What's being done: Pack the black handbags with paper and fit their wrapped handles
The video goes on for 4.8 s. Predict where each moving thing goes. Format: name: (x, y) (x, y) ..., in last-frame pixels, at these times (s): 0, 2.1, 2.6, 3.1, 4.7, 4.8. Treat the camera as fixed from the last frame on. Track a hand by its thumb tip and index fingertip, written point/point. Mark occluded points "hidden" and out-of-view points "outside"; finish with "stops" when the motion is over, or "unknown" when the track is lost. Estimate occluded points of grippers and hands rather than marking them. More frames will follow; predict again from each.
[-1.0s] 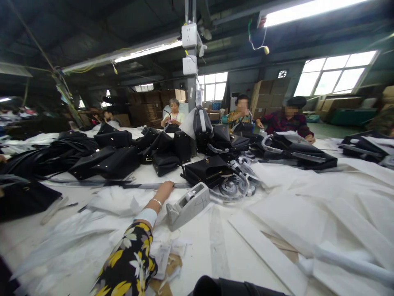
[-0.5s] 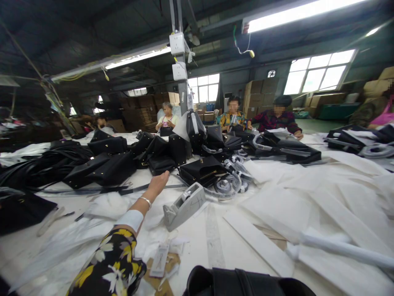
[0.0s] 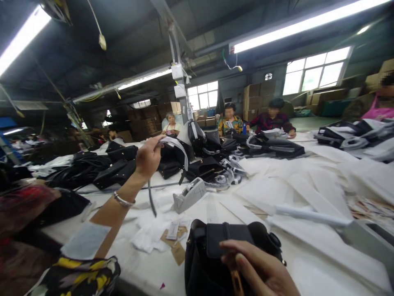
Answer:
black handle strap with translucent wrapping: (171, 141) outside outside outside outside (222, 284)
black handbag with gold clasp: (231, 257) (244, 269) stops
right hand: (234, 261)/(222, 247) (311, 229)/(299, 221) (308, 240)/(289, 231) (323, 259)/(303, 246) outside outside

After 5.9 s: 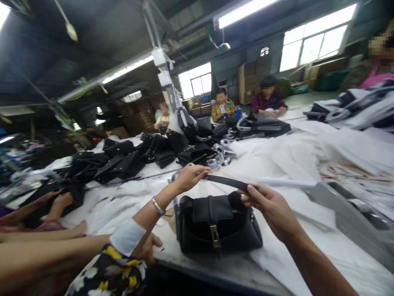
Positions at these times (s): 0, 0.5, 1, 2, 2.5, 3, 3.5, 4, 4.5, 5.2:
black handle strap with translucent wrapping: (183, 173) (208, 181) (210, 182) (206, 178) (203, 183) (207, 186) (203, 190) (203, 191) (202, 191) (207, 194)
black handbag with gold clasp: (219, 224) (220, 227) (219, 230) (217, 228) (217, 229) (218, 230) (221, 234) stops
left hand: (210, 173)/(213, 172) (245, 193)/(243, 198) (247, 198)/(238, 205) (243, 206)/(231, 210) (239, 209)/(231, 213) (238, 211)/(239, 200) (243, 220)/(241, 209) (241, 217)/(238, 208) (241, 216)/(239, 208) (240, 212)/(237, 204)
right hand: (247, 187)/(242, 188) (252, 202)/(247, 190) (245, 209)/(241, 201) (239, 211)/(237, 205) (237, 215)/(239, 209) (242, 214)/(239, 206) (243, 211)/(240, 213) (268, 215)/(264, 218) (277, 217)/(275, 220) (247, 214)/(244, 206)

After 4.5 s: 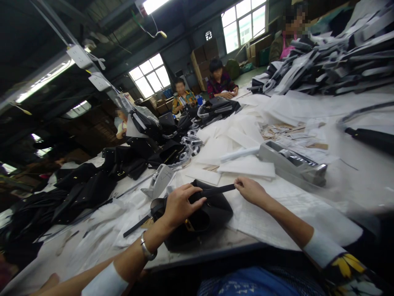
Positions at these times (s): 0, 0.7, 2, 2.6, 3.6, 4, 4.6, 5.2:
left hand: (204, 198)/(202, 192) (202, 195)/(199, 189) (209, 192)/(203, 196) (206, 195)/(202, 195) (204, 197)/(200, 198) (202, 199)/(198, 199) stops
right hand: (237, 184)/(236, 187) (209, 193)/(206, 188) (211, 192)/(209, 191) (208, 193)/(207, 193) (207, 197)/(207, 193) (207, 198)/(206, 196) (206, 199)/(206, 196) (208, 201)/(206, 200)

